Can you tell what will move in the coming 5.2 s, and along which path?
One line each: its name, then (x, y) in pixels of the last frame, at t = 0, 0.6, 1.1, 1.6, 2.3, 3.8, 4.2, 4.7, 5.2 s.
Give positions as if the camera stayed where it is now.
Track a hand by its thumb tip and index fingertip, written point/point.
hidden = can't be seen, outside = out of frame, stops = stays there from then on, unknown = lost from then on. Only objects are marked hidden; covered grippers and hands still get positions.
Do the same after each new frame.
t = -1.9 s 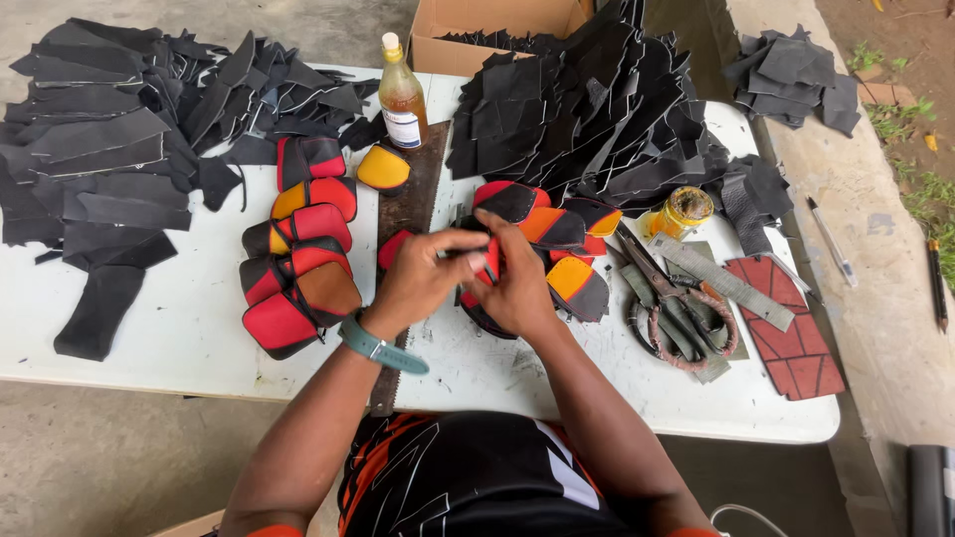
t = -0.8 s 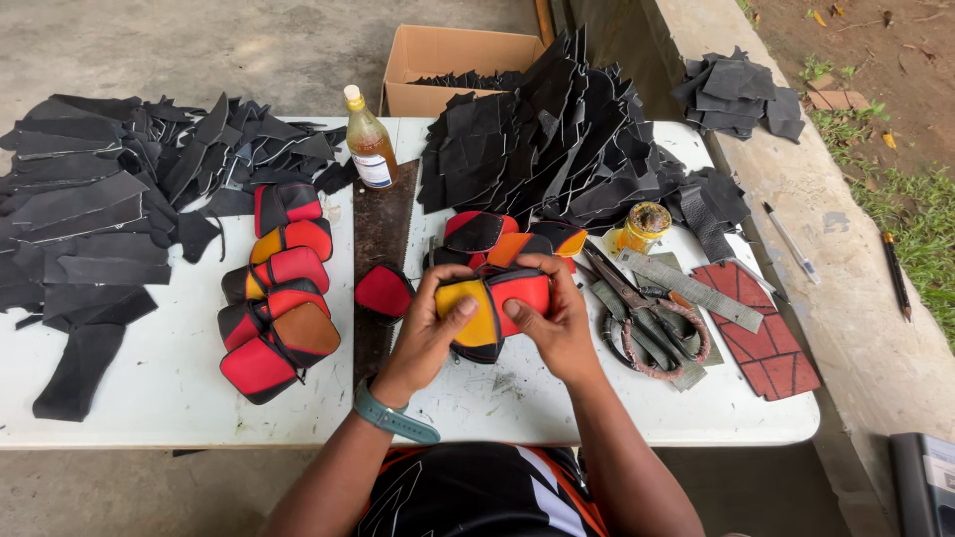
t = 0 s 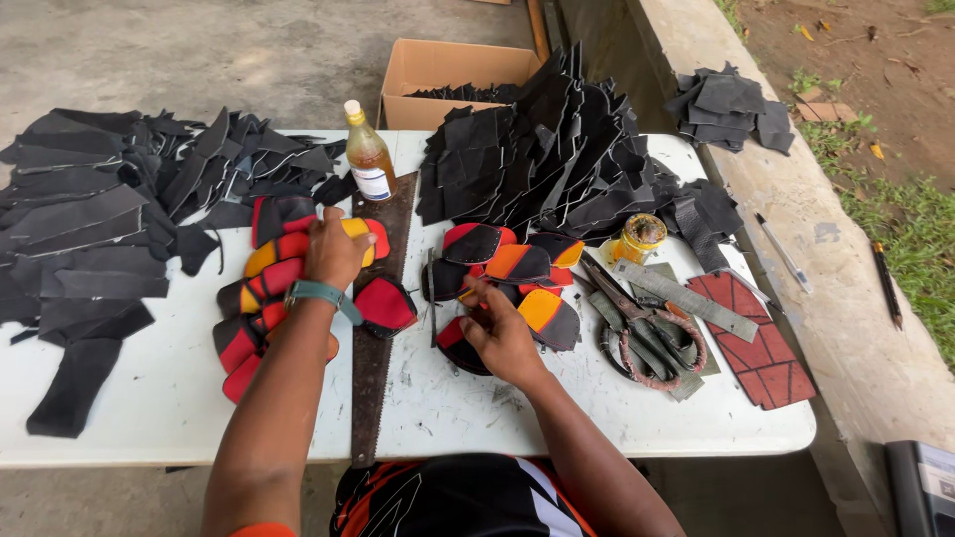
yellow leather pouch with black trim: (355, 240) (331, 248) stops
bright red leather pouch: (378, 239) (355, 235) stops
crimson and black leather pouch: (385, 304) (401, 297) (432, 315) (420, 324) (380, 308) (375, 324) stops
orange and dark grey leather pouch: hidden hidden hidden (469, 311) (543, 275) (441, 328) (426, 308) (460, 319) (468, 322)
left hand: (381, 234)/(342, 202) (414, 298)/(388, 275) (459, 336)/(435, 279) (422, 357)/(443, 297) (396, 344)/(384, 291) (448, 310)/(442, 282) (428, 288)/(419, 266) (491, 335)/(469, 267) (477, 334)/(455, 256)
right hand: (466, 325)/(468, 282) (467, 323)/(465, 291) (454, 325)/(448, 296) (495, 295)/(492, 278) (569, 264)/(573, 255) (481, 333)/(485, 307) (477, 328)/(484, 313) (476, 337)/(497, 286) (473, 333)/(483, 316)

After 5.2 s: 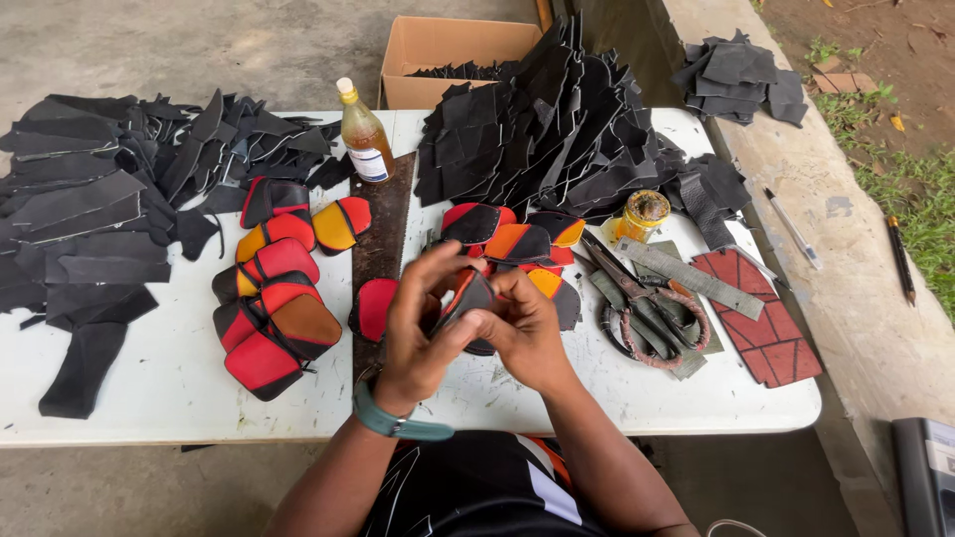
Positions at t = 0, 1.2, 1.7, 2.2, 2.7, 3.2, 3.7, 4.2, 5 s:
orange and dark grey leather pouch: (466, 303) (498, 326) (467, 298) (467, 294) (467, 292) (467, 288) stops
left hand: (472, 315)/(450, 236) (473, 373)/(485, 288) (464, 318)/(479, 250) (465, 316)/(473, 247) (468, 305)/(472, 254) (467, 301)/(457, 256) (466, 311)/(458, 258) (466, 316)/(462, 259) (457, 303)/(455, 254)
right hand: (472, 314)/(482, 297) (542, 357)/(507, 287) (492, 308)/(497, 287) (493, 310)/(501, 287) (490, 303)/(496, 285) (488, 300)/(496, 278) (493, 309)/(499, 280) (488, 319)/(497, 278) (481, 309)/(492, 271)

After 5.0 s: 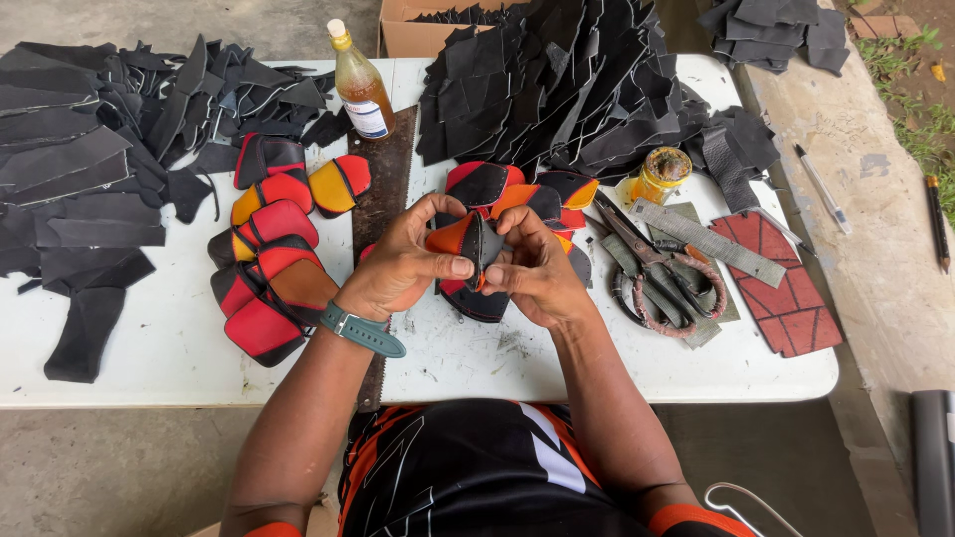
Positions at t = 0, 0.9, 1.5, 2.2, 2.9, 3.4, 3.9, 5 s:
orange and dark grey leather pouch: (469, 246) (471, 242) (464, 257) (467, 264) (471, 279) (468, 270) (472, 255) (464, 301)
left hand: (463, 266)/(461, 211) (482, 265)/(466, 218) (463, 296)/(474, 216) (467, 284)/(469, 221) (467, 299)/(474, 248) (463, 291)/(472, 242) (476, 270)/(475, 223) (451, 293)/(460, 239)
right hand: (489, 272)/(502, 230) (489, 241)/(502, 235) (493, 298)/(496, 243) (488, 296)/(489, 237) (492, 312)/(479, 231) (485, 314)/(475, 226) (498, 283)/(495, 236) (481, 340)/(473, 256)

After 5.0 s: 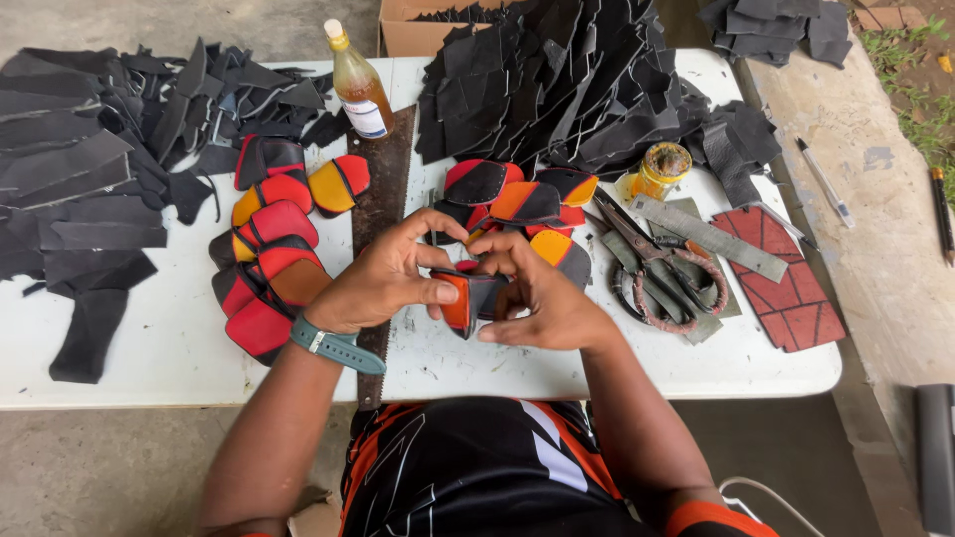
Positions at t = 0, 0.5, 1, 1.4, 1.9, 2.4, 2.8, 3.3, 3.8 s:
orange and dark grey leather pouch: (466, 298) (472, 289) (473, 276) (467, 267) (467, 267) (467, 272) (464, 276) (465, 279) (463, 287)
left hand: (453, 290)/(462, 236) (468, 296)/(464, 241) (476, 275)/(469, 228) (463, 279)/(476, 230) (474, 287)/(477, 234) (470, 291)/(478, 238) (471, 299)/(478, 244) (469, 305)/(478, 248) (469, 312)/(475, 257)
right hand: (483, 338)/(474, 253) (493, 293)/(497, 248) (481, 275)/(486, 244) (497, 285)/(496, 237) (497, 294)/(493, 237) (482, 303)/(477, 249) (484, 302)/(486, 252) (481, 312)/(487, 256) (486, 321)/(479, 263)

